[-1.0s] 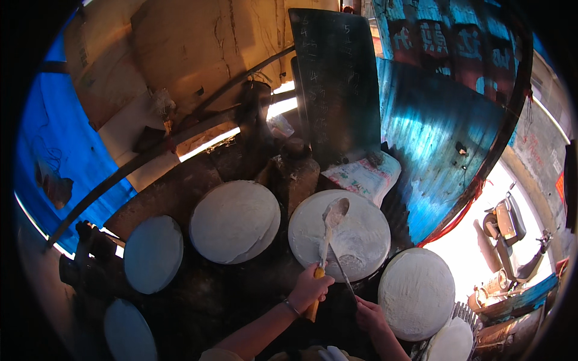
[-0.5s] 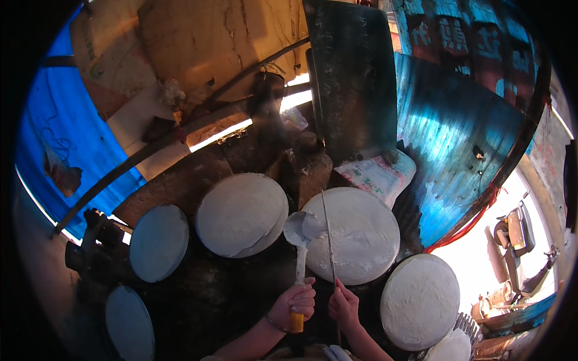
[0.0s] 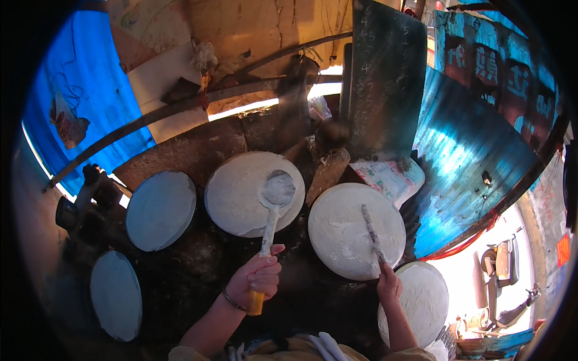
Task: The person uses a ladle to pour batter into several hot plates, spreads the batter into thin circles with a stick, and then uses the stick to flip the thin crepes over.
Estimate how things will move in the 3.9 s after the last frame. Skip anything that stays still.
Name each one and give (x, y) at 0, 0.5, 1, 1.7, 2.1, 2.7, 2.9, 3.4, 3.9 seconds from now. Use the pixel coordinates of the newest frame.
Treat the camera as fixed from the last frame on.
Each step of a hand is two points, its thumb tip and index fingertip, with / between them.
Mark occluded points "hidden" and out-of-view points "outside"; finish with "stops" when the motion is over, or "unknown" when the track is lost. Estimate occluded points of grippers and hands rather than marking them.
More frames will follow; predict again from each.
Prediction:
metal ladle with yellow handle: (270, 230) (118, 269) (107, 327) outside outside outside outside outside (199, 360)
long flat spreading stick: (375, 242) (294, 265) (188, 232) (166, 322) (119, 337) (82, 299) (67, 283) (214, 323) (459, 328)
thin round crepe: (116, 295) (116, 295) (116, 295) (116, 295) (116, 295) (96, 294) (78, 267) (231, 327) (405, 317)
left hand: (271, 259)/(282, 248) (137, 290)/(134, 279) (125, 343)/(118, 333) outside outside outside outside outside outside
right hand: (383, 276)/(387, 265) (295, 286)/(295, 278) (195, 248)/(194, 250) (193, 322)/(192, 324) (147, 336)/(139, 331) (88, 281)/(89, 281) (85, 272)/(84, 272) (248, 327)/(246, 325) (437, 341)/(435, 344)

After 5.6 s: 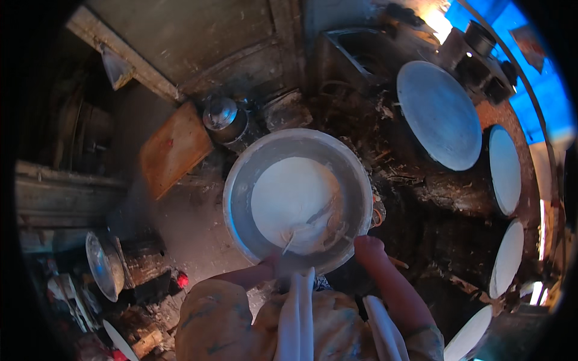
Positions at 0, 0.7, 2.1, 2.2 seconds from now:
metal ladle with yellow handle: (287, 244) (309, 241) (481, 118) (481, 120)
long flat spreading stick: (341, 235) (348, 221) (468, 135) (471, 137)
left hand: (279, 259)/(277, 258) (324, 275)/(327, 269) (480, 158)/(476, 137) (482, 157)/(477, 135)
right hand: (361, 249)/(360, 249) (381, 251)/(377, 239) (463, 184)/(471, 170) (465, 181)/(471, 169)

